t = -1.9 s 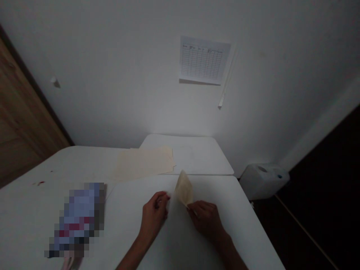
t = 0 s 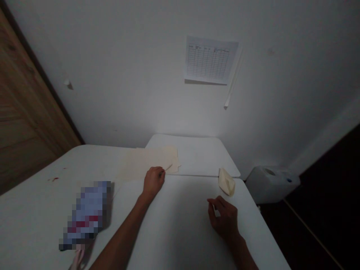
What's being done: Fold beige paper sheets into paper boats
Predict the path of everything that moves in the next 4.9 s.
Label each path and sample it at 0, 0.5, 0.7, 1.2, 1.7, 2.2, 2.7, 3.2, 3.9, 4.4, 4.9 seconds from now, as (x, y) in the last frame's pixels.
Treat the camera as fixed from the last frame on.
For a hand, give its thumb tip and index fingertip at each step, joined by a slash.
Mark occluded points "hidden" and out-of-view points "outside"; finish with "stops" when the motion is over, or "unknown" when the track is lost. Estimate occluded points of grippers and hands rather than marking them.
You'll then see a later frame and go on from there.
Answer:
beige paper sheet: (146, 164) (149, 166) (151, 171) (159, 188) (160, 190) (164, 192) (178, 183) (182, 198) (185, 221) (184, 223) (181, 218)
left hand: (164, 172)/(165, 173) (168, 181)/(170, 182) (170, 191)/(172, 192) (175, 209)/(175, 206) (175, 212)/(181, 208) (170, 212)/(176, 206) (151, 191)/(148, 192) (157, 195)/(153, 187) (183, 229)/(190, 205) (183, 223)/(186, 202) (165, 201)/(161, 189)
right hand: (211, 205)/(208, 203) (205, 206)/(201, 202) (205, 204)/(200, 201) (205, 202)/(200, 199) (204, 202)/(200, 199) (206, 198)/(203, 195) (212, 191)/(212, 186) (210, 194)/(212, 185) (210, 203)/(211, 186) (208, 200)/(210, 187) (208, 199)/(210, 187)

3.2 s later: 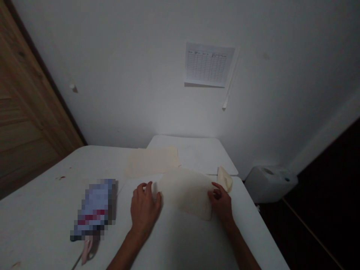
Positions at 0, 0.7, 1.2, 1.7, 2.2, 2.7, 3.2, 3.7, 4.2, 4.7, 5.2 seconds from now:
beige paper sheet: (183, 194) (185, 215) (185, 216) (182, 212) (182, 210) (183, 213) (186, 216) (187, 217) (186, 214) (183, 223) (186, 222)
left hand: (159, 192)/(155, 184) (184, 223)/(190, 201) (184, 218)/(186, 198) (166, 197)/(163, 187) (161, 192)/(154, 181) (167, 197)/(166, 187) (179, 212)/(180, 193) (179, 212)/(179, 193) (174, 203)/(170, 190) (170, 199)/(166, 193) (168, 196)/(169, 197)
right hand: (209, 191)/(212, 183) (209, 199)/(211, 183) (208, 197)/(210, 185) (207, 195)/(210, 185) (208, 193)/(211, 184) (209, 194)/(211, 185) (199, 202)/(195, 191) (197, 199)/(200, 186) (207, 194)/(211, 183) (205, 199)/(203, 188) (206, 195)/(209, 183)

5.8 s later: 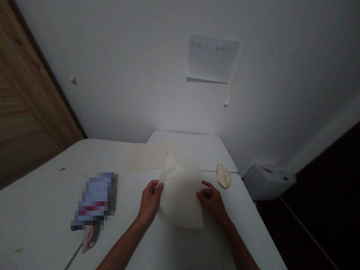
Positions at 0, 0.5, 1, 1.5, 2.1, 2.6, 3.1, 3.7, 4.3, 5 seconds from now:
beige paper sheet: (181, 192) (188, 213) (186, 216) (181, 198) (184, 191) (182, 192) (187, 197) (190, 214) (193, 223) (194, 221)
left hand: (164, 183)/(162, 186) (157, 180)/(152, 175) (168, 189)/(168, 187) (161, 182)/(158, 186) (164, 185)/(161, 191) (170, 187)/(168, 191) (176, 192)/(173, 195) (177, 190)/(171, 198) (180, 195)/(180, 199) (178, 193)/(177, 200)
right hand: (198, 193)/(201, 182) (206, 194)/(202, 187) (206, 196)/(199, 192) (208, 189)/(211, 179) (211, 184)/(212, 179) (203, 186)/(200, 183) (199, 189)/(201, 178) (193, 199)/(196, 185) (195, 196)/(198, 184) (196, 196)/(200, 185)

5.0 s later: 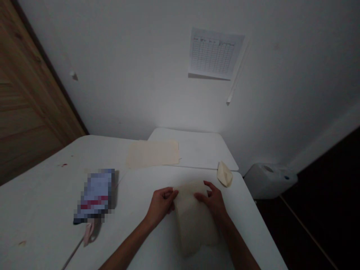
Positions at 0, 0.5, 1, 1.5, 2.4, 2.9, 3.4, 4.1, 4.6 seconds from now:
beige paper sheet: (195, 218) (197, 221) (197, 219) (197, 220) (197, 227) (196, 226) (194, 227) (185, 224) (185, 223)
right hand: (196, 194)/(201, 182) (198, 193)/(201, 181) (197, 192)/(201, 181) (198, 193)/(201, 181) (200, 191)/(202, 182) (202, 189)/(203, 182) (204, 187)/(202, 189) (200, 192)/(200, 195) (200, 192)/(197, 190)

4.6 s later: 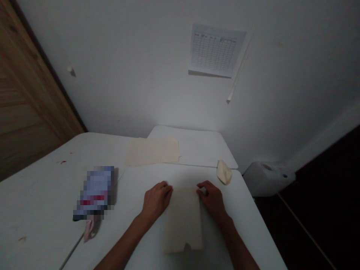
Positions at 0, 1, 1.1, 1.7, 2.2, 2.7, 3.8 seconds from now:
beige paper sheet: (184, 220) (185, 219) (185, 218) (183, 219) (183, 219) (182, 219) (183, 210)
left hand: (171, 190)/(172, 192) (171, 189)/(171, 192) (171, 189)/(171, 192) (171, 189)/(171, 192) (170, 189)/(171, 190) (170, 188)/(171, 191) (177, 199)/(182, 190)
right hand: (199, 190)/(197, 188) (198, 201)/(195, 190) (198, 201)/(195, 190) (198, 204)/(194, 191) (197, 209)/(194, 190) (197, 213)/(195, 190) (197, 209)/(194, 191)

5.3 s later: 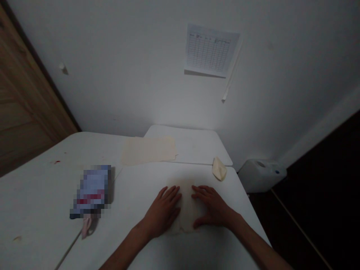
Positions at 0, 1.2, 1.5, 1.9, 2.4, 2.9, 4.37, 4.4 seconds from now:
left hand: (178, 209)/(183, 197) (177, 240)/(183, 213) (172, 239)/(177, 214) (176, 209)/(178, 207) (191, 204)/(191, 187) (187, 202)/(181, 184) (171, 202)/(178, 198) (172, 202)/(179, 196)
right hand: (196, 233)/(192, 198) (196, 229)/(192, 190) (196, 229)/(191, 188) (197, 229)/(188, 184) (196, 228)/(190, 182) unknown

